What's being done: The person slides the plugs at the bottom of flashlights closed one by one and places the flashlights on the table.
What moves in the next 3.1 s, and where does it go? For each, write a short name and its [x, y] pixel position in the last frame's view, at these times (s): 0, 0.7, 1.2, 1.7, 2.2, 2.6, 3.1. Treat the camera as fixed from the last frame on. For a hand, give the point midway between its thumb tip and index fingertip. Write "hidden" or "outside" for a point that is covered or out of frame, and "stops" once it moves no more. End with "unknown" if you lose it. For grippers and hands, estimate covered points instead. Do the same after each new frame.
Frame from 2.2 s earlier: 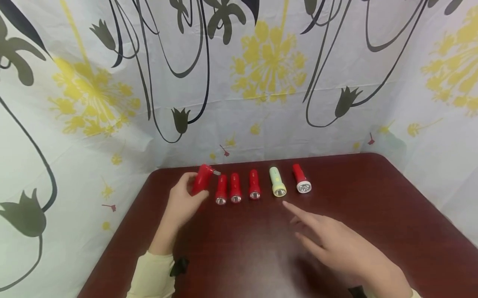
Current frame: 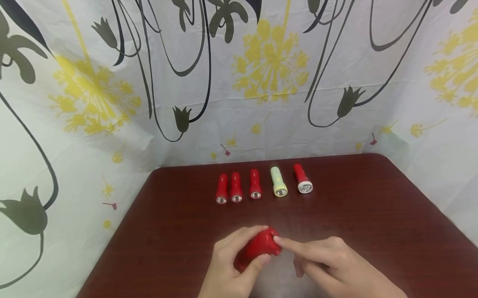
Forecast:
red flashlight with folding plug: [258, 248] [260, 245] [232, 238] [220, 231] [197, 192] [203, 191] [204, 192]
left hand: [273, 242] [276, 236] [243, 222] [227, 212] [204, 182] [211, 186] [212, 187]
right hand: [291, 254] [291, 239] [306, 227] [304, 233] [303, 235] stops

